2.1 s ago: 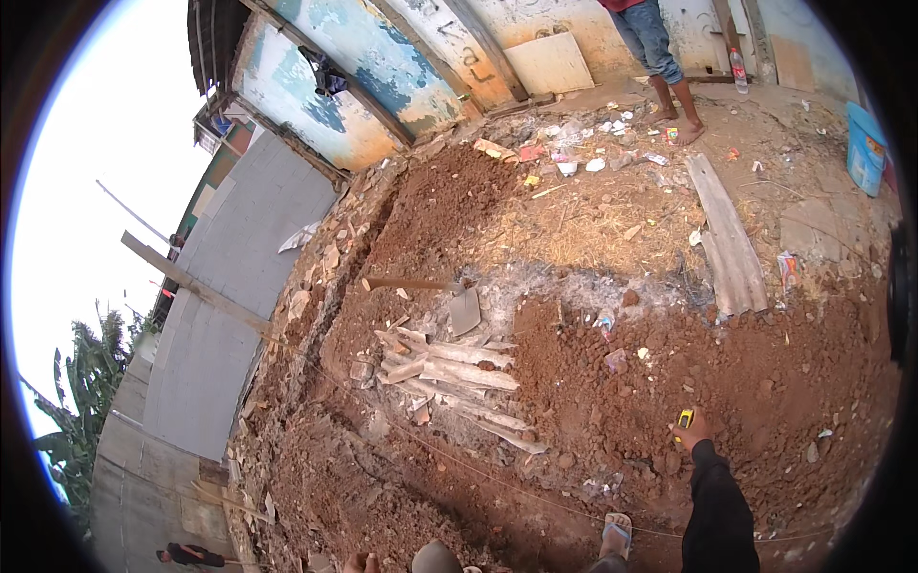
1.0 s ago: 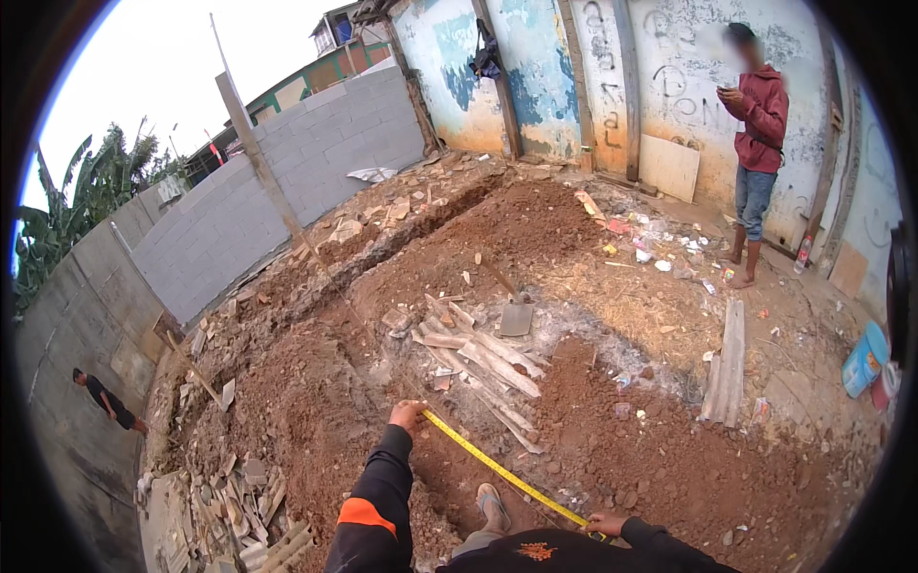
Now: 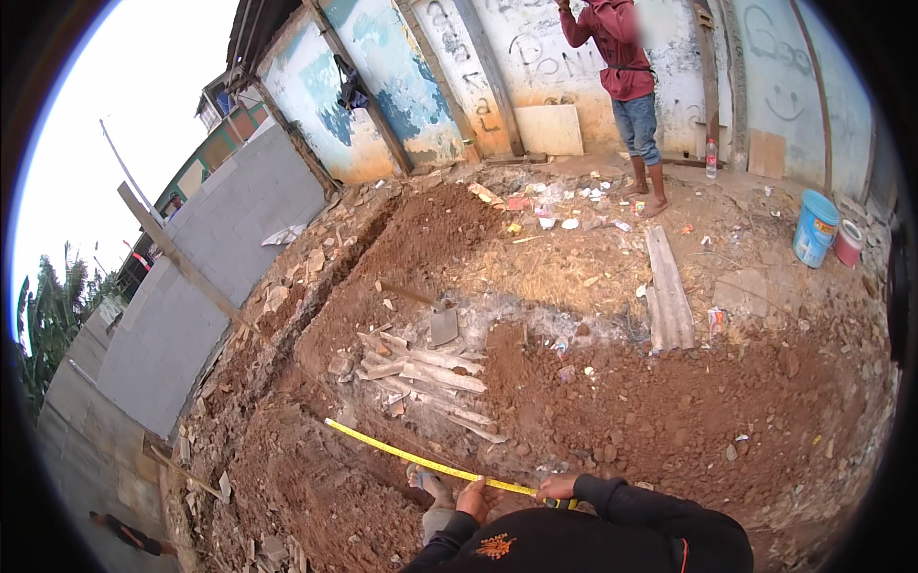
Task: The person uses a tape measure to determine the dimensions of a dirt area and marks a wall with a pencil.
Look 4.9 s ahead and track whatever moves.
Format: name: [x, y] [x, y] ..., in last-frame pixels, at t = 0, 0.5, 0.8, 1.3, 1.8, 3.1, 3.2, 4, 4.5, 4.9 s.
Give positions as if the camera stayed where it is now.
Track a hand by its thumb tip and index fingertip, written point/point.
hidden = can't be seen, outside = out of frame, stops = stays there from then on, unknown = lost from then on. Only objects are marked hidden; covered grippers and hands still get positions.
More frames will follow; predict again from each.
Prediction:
yellow tape measure: [562, 503] [579, 508] [591, 509] [503, 482] [506, 488] [661, 541] [585, 515] [639, 520] [605, 515] [598, 521]
left hand: [482, 478]/[489, 481] [443, 469]/[450, 470] [434, 457]/[439, 457] [442, 454]/[448, 456] [451, 462]/[460, 466] [453, 461]/[463, 463] [462, 461]/[472, 463] [496, 471]/[501, 471] [451, 458]/[457, 458] [419, 447]/[424, 446]
right hand: [534, 497]/[542, 497] [551, 500]/[562, 503] [561, 503]/[570, 504] [549, 503]/[555, 501] [526, 498]/[534, 499] [635, 531]/[637, 533] [627, 527]/[627, 530] [640, 524]/[641, 526] [645, 521]/[649, 522] [634, 524]/[639, 524]

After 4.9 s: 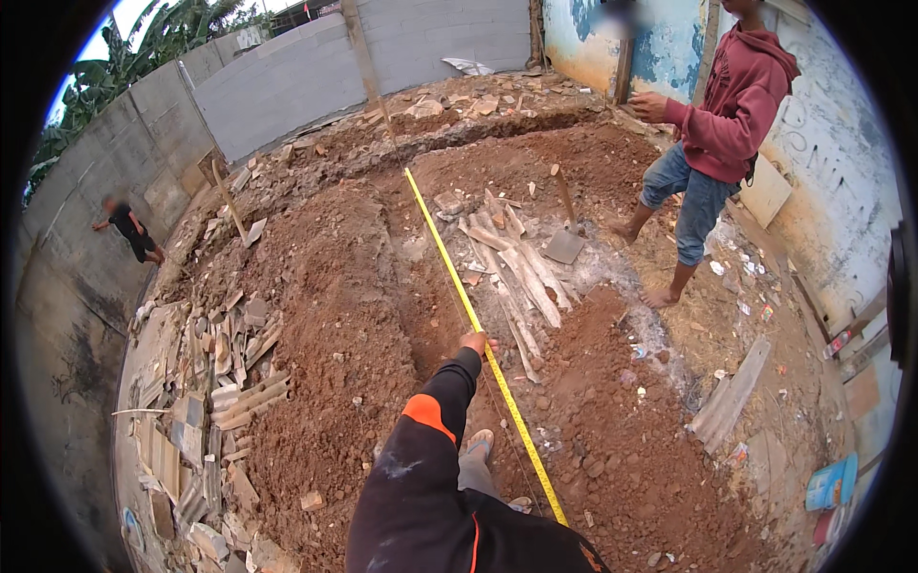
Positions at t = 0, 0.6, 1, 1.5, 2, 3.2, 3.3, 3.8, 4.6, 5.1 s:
yellow tape measure: [564, 523] [565, 527] [543, 487] [533, 448] [513, 405] [564, 520] [563, 531] [563, 541] [570, 571] outside
left hand: [484, 332]/[487, 335] [485, 329]/[488, 330] [477, 317]/[478, 318] [465, 282]/[466, 283] [480, 278]/[482, 283] [541, 452]/[541, 453] [547, 464]/[548, 466] [546, 482]/[546, 485] [551, 514]/[550, 517] [549, 515]/[549, 517]
right hand: [579, 548]/[579, 551] [558, 517]/[558, 522] [537, 474]/[535, 483] [526, 431]/[524, 440] [508, 385]/[505, 394] [549, 501]/[546, 502] [555, 515]/[551, 514] [557, 523]/[554, 528] [562, 554]/[560, 558] [566, 570]/[565, 572]

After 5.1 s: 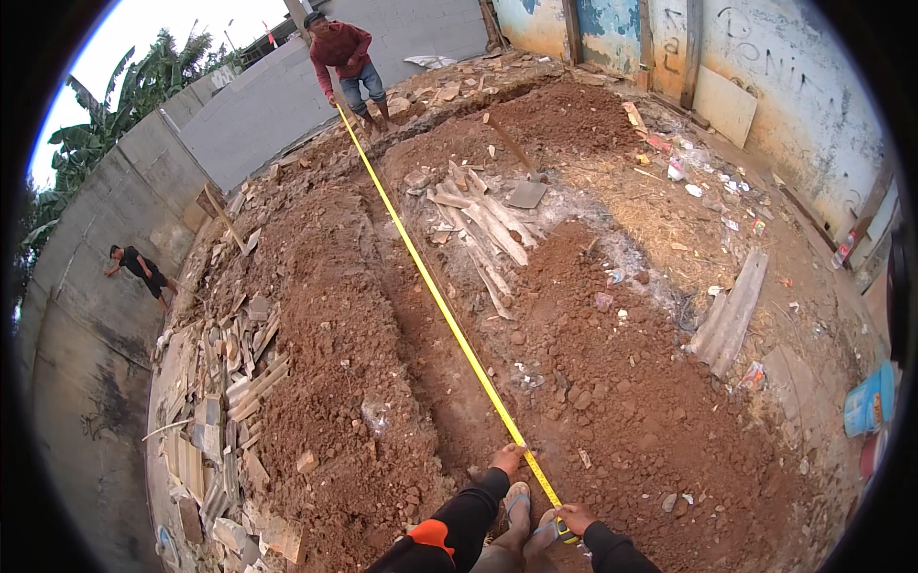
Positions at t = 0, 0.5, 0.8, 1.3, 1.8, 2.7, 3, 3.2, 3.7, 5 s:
yellow tape measure: [565, 531] [561, 523] [560, 522] [556, 524] [550, 506] [551, 509] [553, 507] [550, 502] [549, 508] [579, 546]
left hand: [526, 443]/[527, 448] [526, 442]/[528, 447] [526, 445]/[528, 449] [524, 446]/[526, 450] [515, 423]/[517, 427] [514, 427]/[516, 430] [516, 424]/[518, 428] [514, 420]/[517, 425] [514, 428]/[515, 433] [515, 432]/[515, 433]
right hand: [555, 512]/[557, 516] [554, 505]/[554, 511] [553, 507]/[557, 513] [550, 507]/[552, 512] [546, 491]/[546, 496] [547, 495]/[546, 501] [548, 492]/[547, 498] [545, 485]/[547, 493] [545, 493]/[547, 499] [575, 546]/[576, 551]

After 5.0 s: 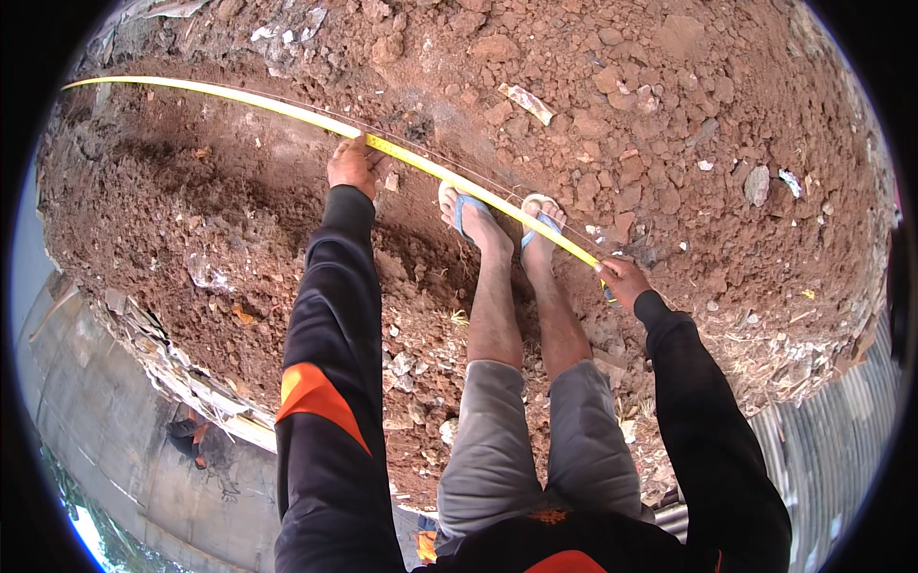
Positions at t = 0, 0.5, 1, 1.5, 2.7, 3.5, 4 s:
left hand: [359, 134]/[365, 132] [406, 175]/[414, 175] [508, 200]/[507, 189] [509, 203]/[511, 194] [524, 216]/[524, 213] unknown

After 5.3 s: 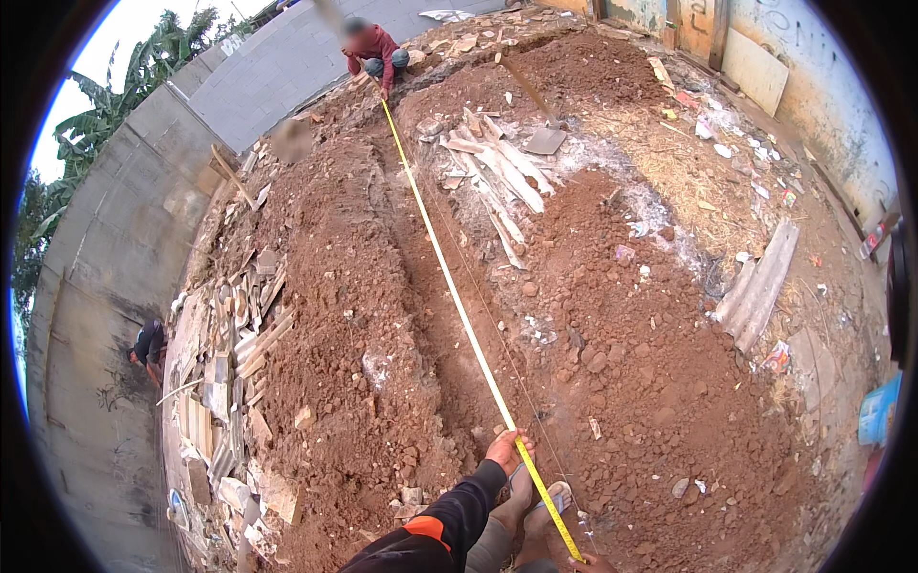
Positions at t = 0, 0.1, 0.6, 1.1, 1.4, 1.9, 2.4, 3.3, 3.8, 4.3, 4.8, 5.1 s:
yellow tape measure: [581, 563] [585, 566] [610, 552] [583, 452] [591, 371] [618, 185] [705, 16] outside hidden [810, 48] [800, 52] [798, 47]
left hand: [514, 427]/[521, 432] [512, 423]/[520, 427] [478, 332]/[486, 336] [438, 217]/[445, 219] [437, 150]/[442, 150] [442, 79]/[445, 78] [392, 3]/[406, 2] outside outside [728, 18]/[731, 21] [708, 17]/[710, 18] [700, 14]/[702, 14]
right hand: [571, 562]/[569, 562] [577, 562]/[573, 566] [590, 534]/[597, 531] [569, 424]/[578, 439] [578, 366]/[589, 386] [607, 200]/[615, 222] [716, 76]/[726, 103] [791, 64]/[797, 72] [829, 90]/[832, 96] [805, 53]/[809, 59] [803, 69]/[804, 74] [814, 79]/[813, 81]

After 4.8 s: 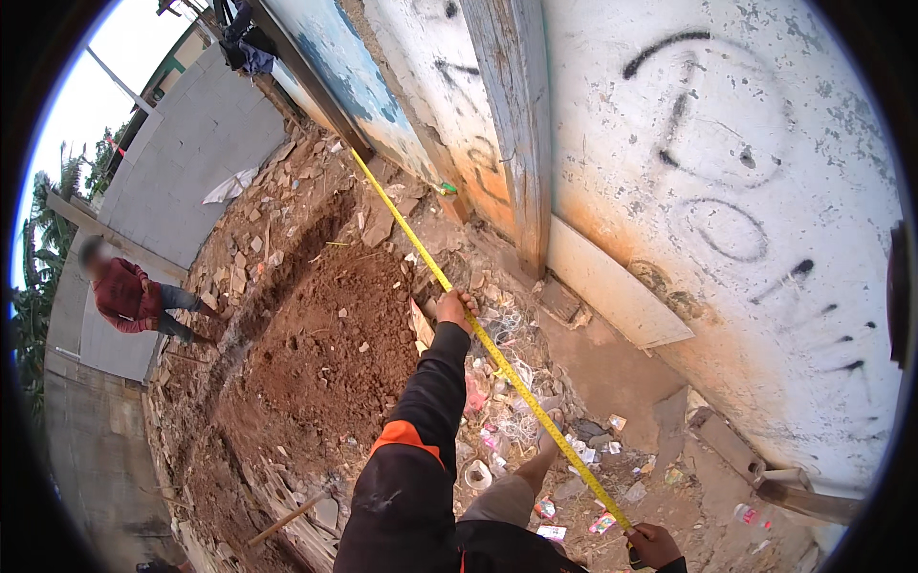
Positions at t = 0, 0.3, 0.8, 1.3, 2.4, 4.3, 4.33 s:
yellow tape measure: [635, 553] [677, 484] [644, 420] [596, 367] [574, 319] [592, 349] [592, 351]
left hand: [454, 288]/[461, 290] [455, 228]/[460, 228] [482, 230]/[486, 231] [485, 230]/[488, 231] [489, 223]/[491, 223] [523, 268]/[527, 269] [523, 269]/[527, 270]
right hand: [631, 545]/[631, 544] [675, 520]/[672, 514] [637, 413]/[638, 423] [589, 350]/[594, 361] [563, 301]/[566, 310] [581, 326]/[585, 334] [582, 328]/[586, 335]

